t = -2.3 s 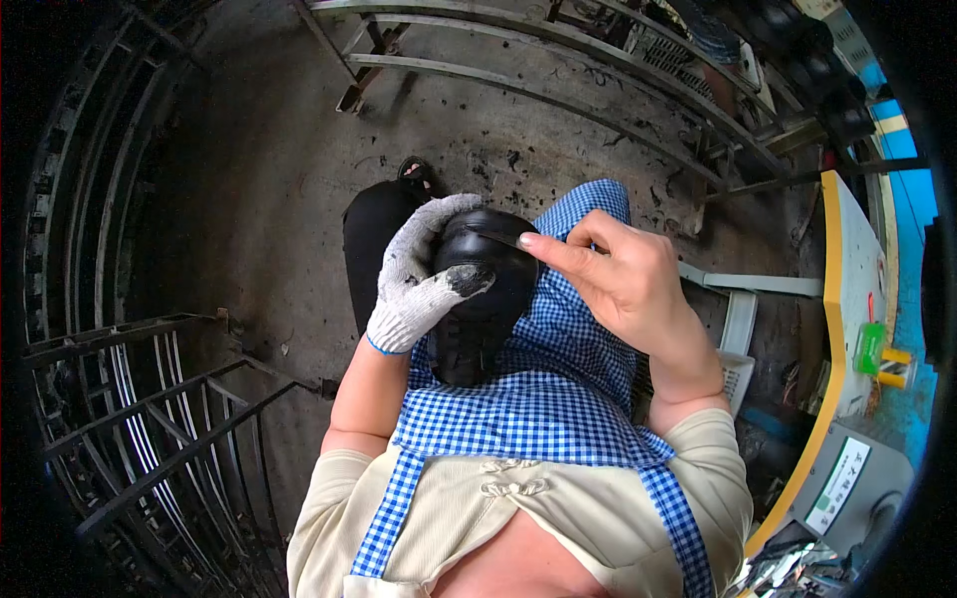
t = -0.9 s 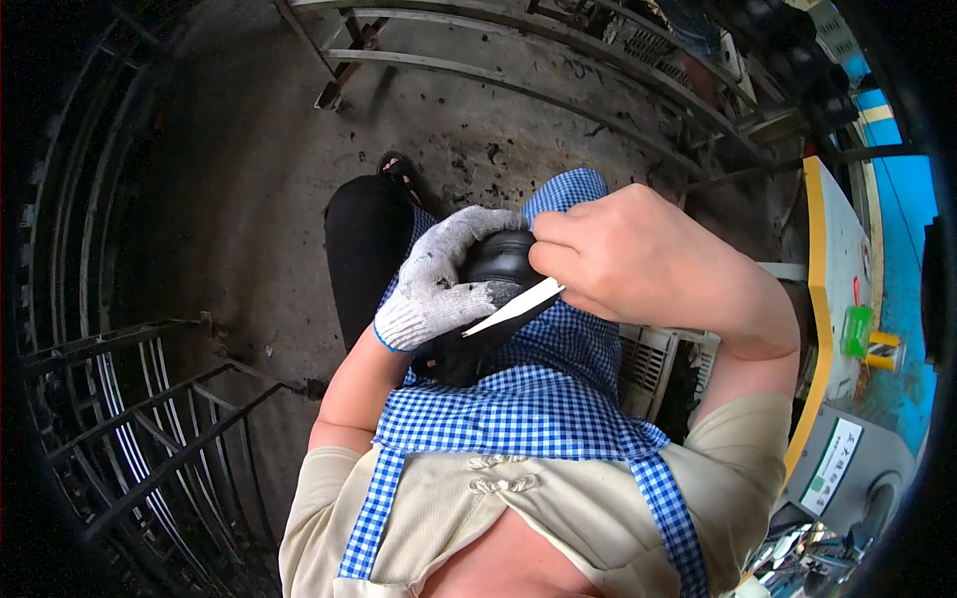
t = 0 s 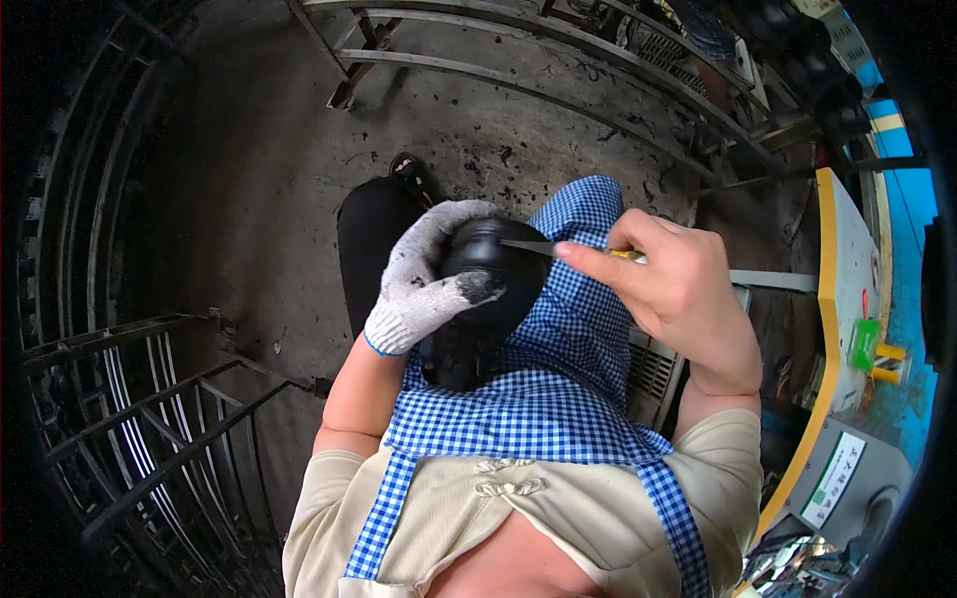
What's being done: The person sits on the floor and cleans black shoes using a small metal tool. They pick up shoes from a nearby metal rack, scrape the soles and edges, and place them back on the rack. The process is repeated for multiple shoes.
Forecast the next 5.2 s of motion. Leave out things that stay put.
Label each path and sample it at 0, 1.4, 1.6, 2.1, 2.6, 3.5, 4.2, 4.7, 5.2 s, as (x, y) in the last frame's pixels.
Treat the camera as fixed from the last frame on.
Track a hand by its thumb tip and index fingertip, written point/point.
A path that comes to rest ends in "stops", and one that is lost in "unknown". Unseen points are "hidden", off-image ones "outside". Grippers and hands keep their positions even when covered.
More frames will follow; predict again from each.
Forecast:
small metal scraping tool: (544, 248) (545, 244) (541, 245) (550, 253) (541, 253) (495, 237) (489, 233) (543, 246) (541, 235)
left hand: (500, 289)/(486, 207) (496, 283)/(479, 207) (500, 287)/(485, 207) (495, 285)/(476, 207) (487, 281)/(468, 208) (486, 278)/(469, 206) (486, 274)/(463, 208) (485, 279)/(463, 206) (474, 273)/(450, 203)
right hand: (605, 267)/(564, 249) (606, 263)/(579, 246) (597, 268)/(570, 249) (607, 275)/(582, 258) (597, 272)/(574, 255) (550, 260)/(520, 234) (544, 255)/(514, 231) (593, 265)/(565, 247) (598, 252)/(570, 235)

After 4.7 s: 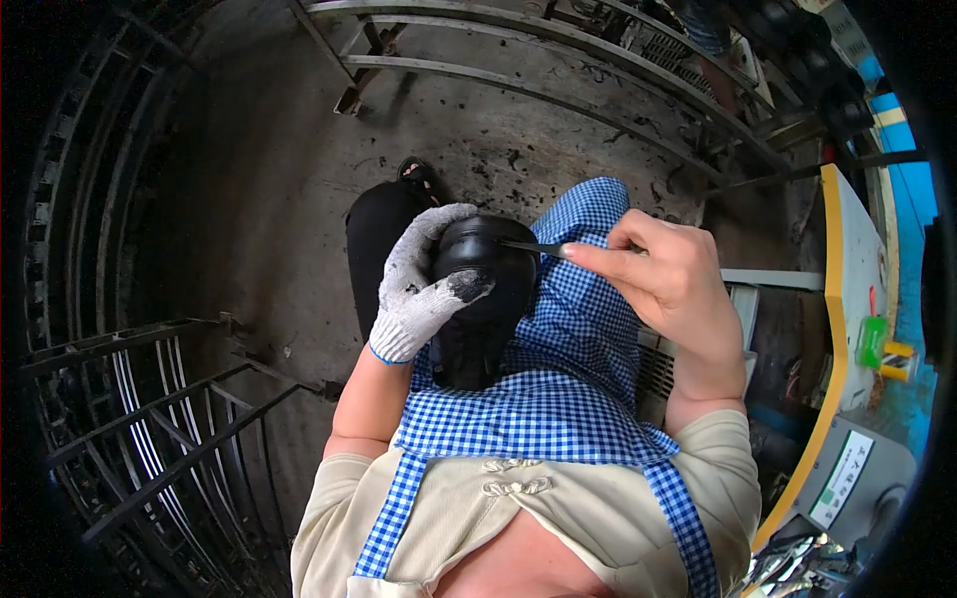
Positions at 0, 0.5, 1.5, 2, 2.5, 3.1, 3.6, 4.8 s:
small metal scraping tool: (547, 250) (545, 239) (525, 233) (531, 233) (523, 230) hidden hidden hidden
black leather shoe: (480, 300) (475, 299) (480, 302) (480, 302) (481, 300) (438, 224) (788, 165) (879, 135)
left hand: (491, 284)/(468, 211) (480, 277)/(456, 209) (490, 282)/(469, 211) (491, 282)/(470, 209) (491, 281)/(470, 211) (305, 164)/(353, 147) (451, 173)/(464, 158) (452, 206)/(458, 191)
right hand: (597, 268)/(569, 251) (602, 255)/(574, 239) (587, 250)/(556, 234) (590, 251)/(561, 235) (579, 243)/(556, 225) (519, 319)/(542, 239) (755, 278)/(781, 258) (821, 95)/(845, 128)

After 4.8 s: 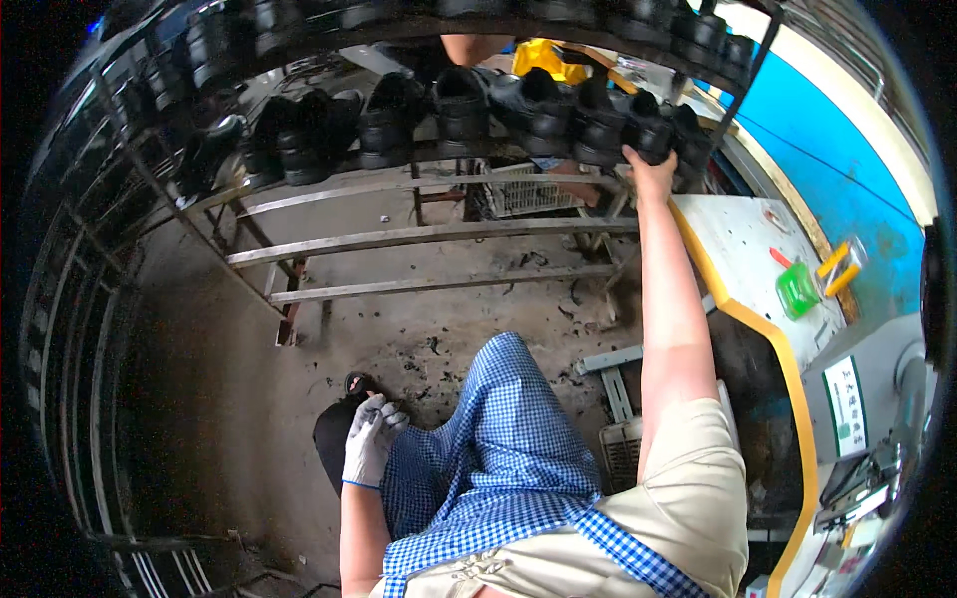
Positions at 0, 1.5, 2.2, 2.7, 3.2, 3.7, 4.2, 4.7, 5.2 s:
small metal scraping tool: hidden hidden hidden hidden hidden hidden (499, 369) (613, 266) (698, 178)
black leather shoe: (646, 127) (523, 319) (370, 433) (356, 461) (350, 454) (388, 415) (405, 401) (530, 283) (666, 132)
left hand: (379, 412)/(380, 399) (389, 421)/(404, 399) (295, 414)/(285, 397) (354, 444)/(323, 399) (247, 441)/(267, 407) (300, 425)/(300, 402) (314, 411)/(324, 399) (329, 411)/(338, 398) (334, 422)/(339, 405)
right hand: (625, 147)/(664, 149) (598, 359)/(616, 318) (474, 466)/(455, 414) (463, 405)/(455, 395) (470, 463)/(463, 417) (471, 428)/(465, 383) (476, 402)/(472, 395) (597, 370)/(603, 326) (653, 159)/(686, 166)

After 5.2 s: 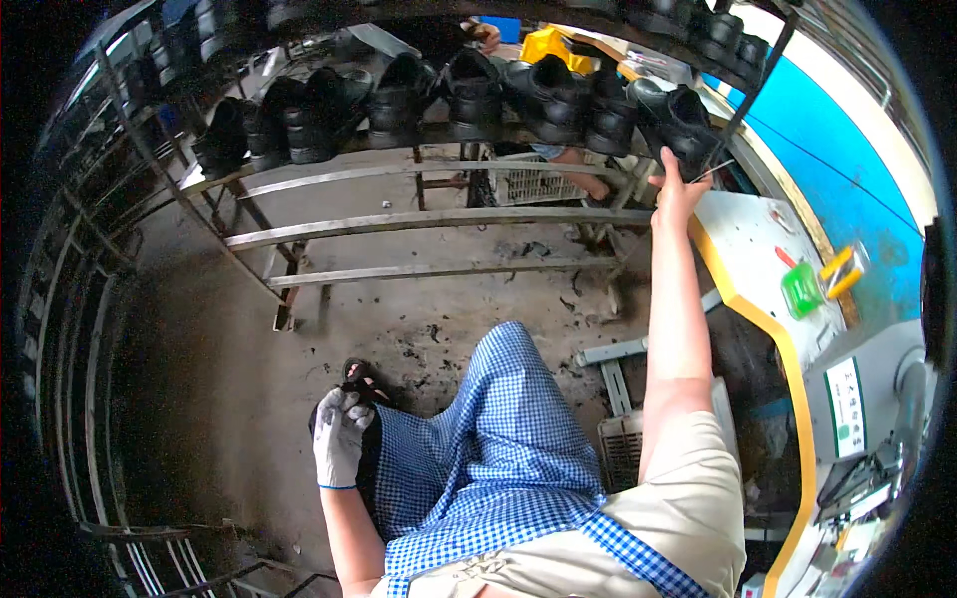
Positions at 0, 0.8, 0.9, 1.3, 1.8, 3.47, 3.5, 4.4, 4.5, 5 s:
small metal scraping tool: (707, 172) (646, 137) (692, 160) (644, 332) hidden hidden hidden hidden hidden hidden
black leather shoe: (609, 111) (618, 111) (637, 121) (569, 263) (426, 390) (626, 119) (625, 116) (602, 110) stops
black leather shoe: (547, 99) (547, 99) (547, 99) (547, 99) (547, 99) (547, 99) (547, 99) (579, 144) (600, 185) (412, 386)
left hand: (332, 410)/(337, 393) (341, 404)/(344, 388) (339, 404)/(343, 390) (381, 392)/(407, 378) (364, 406)/(331, 372) (326, 398)/(335, 374) (327, 395)/(336, 372) (320, 402)/(334, 377) (323, 399)/(337, 374) (339, 372)/(330, 352)
right hand: (663, 151)/(695, 160) (601, 140)/(638, 132) (640, 149)/(672, 147) (664, 310)/(653, 286) (520, 412)/(520, 361) (624, 157)/(654, 165) (619, 148)/(651, 155) (595, 190)/(620, 176) (639, 241)/(646, 232) (502, 444)/(494, 380)

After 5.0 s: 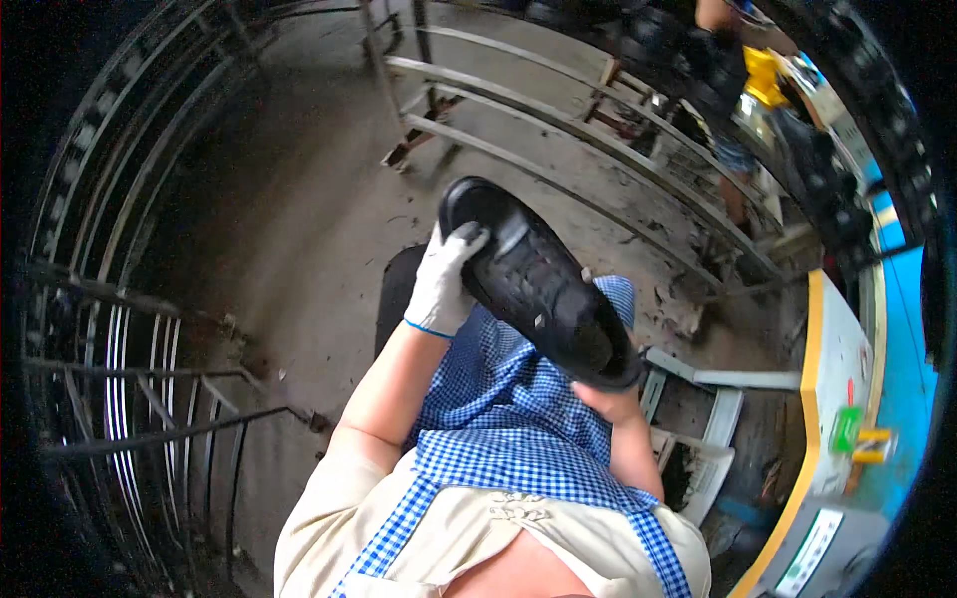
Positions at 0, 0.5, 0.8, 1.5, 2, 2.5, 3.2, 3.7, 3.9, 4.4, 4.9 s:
small metal scraping tool: hidden hidden hidden (789, 176) (729, 102) hidden hidden (584, 280) (724, 262) hidden hidden
black leather shoe: (535, 284) (508, 305) (594, 268) (767, 124) stops
black leather shoe: (713, 70) (713, 70) (713, 70) (713, 70) (719, 73) (609, 248) (558, 280) (559, 284) (559, 274) (527, 133) (595, 123)
metal rack of black shoes: (613, 105) (613, 105) (613, 105) (613, 105) (613, 105) (613, 105) (613, 105) (613, 105) (613, 105) (607, 114) (592, 110)
left hand: (479, 229)/(473, 204) (425, 241)/(462, 229) (447, 248)/(484, 229) (436, 255)/(465, 244) (439, 254)/(468, 239) (556, 266)/(554, 191) (542, 286)/(545, 259) (545, 289)/(543, 262) (548, 257)/(548, 236) (553, 64)/(557, 64) (592, 39)/(600, 45)
right hand: (576, 388)/(606, 325) (553, 398)/(590, 351) (630, 379)/(638, 328) (750, 145)/(768, 166) (698, 93)/(756, 111) (636, 299)/(679, 236) (606, 267)/(616, 261) (606, 282)/(615, 271) (692, 263)/(680, 258) (798, 242)/(791, 230) (827, 231)/(819, 215)

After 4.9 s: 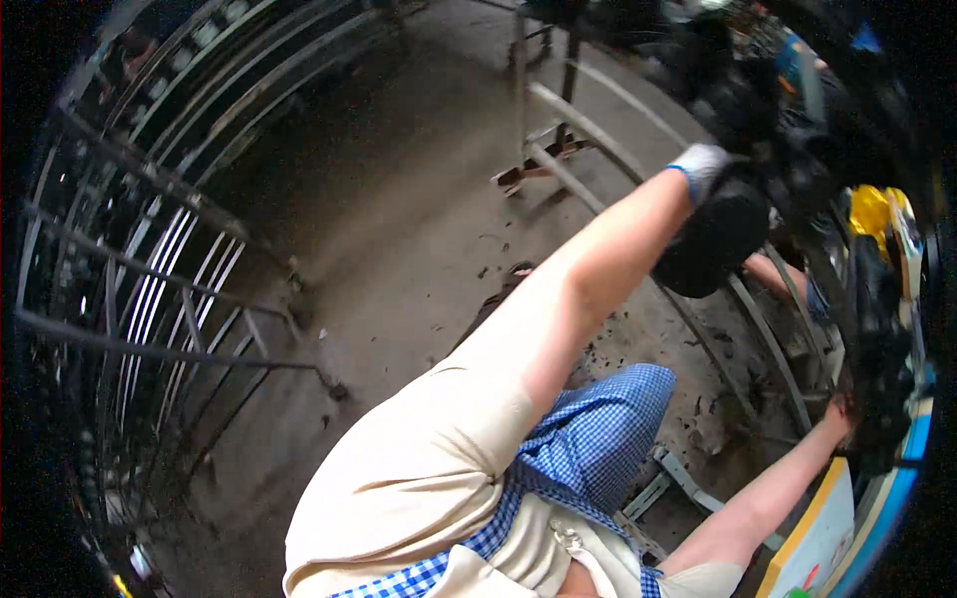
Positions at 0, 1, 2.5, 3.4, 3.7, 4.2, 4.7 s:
black leather shoe: (715, 236) (443, 265) (190, 325) (247, 290) (391, 262) (489, 225) (378, 292)
metal rack of black shoes: (710, 209) (640, 232) (617, 194) (614, 194) (613, 214) (612, 237) (585, 257)
empty dark metal rack: (172, 299) (172, 299) (149, 313) (137, 256) (137, 256) hidden hidden
left hand: (747, 160)/(751, 168) (413, 184)/(439, 172) (159, 300)/(159, 312) (232, 256)/(236, 250) (390, 202)/(408, 182) (468, 150)/(480, 159) (349, 229)/(371, 214)
right hand: (864, 410)/(865, 392) (849, 368)/(848, 344) (847, 375)/(847, 357) (865, 375)/(863, 358) (870, 361)/(867, 342) (840, 359)/(836, 340) (804, 307)/(795, 274)

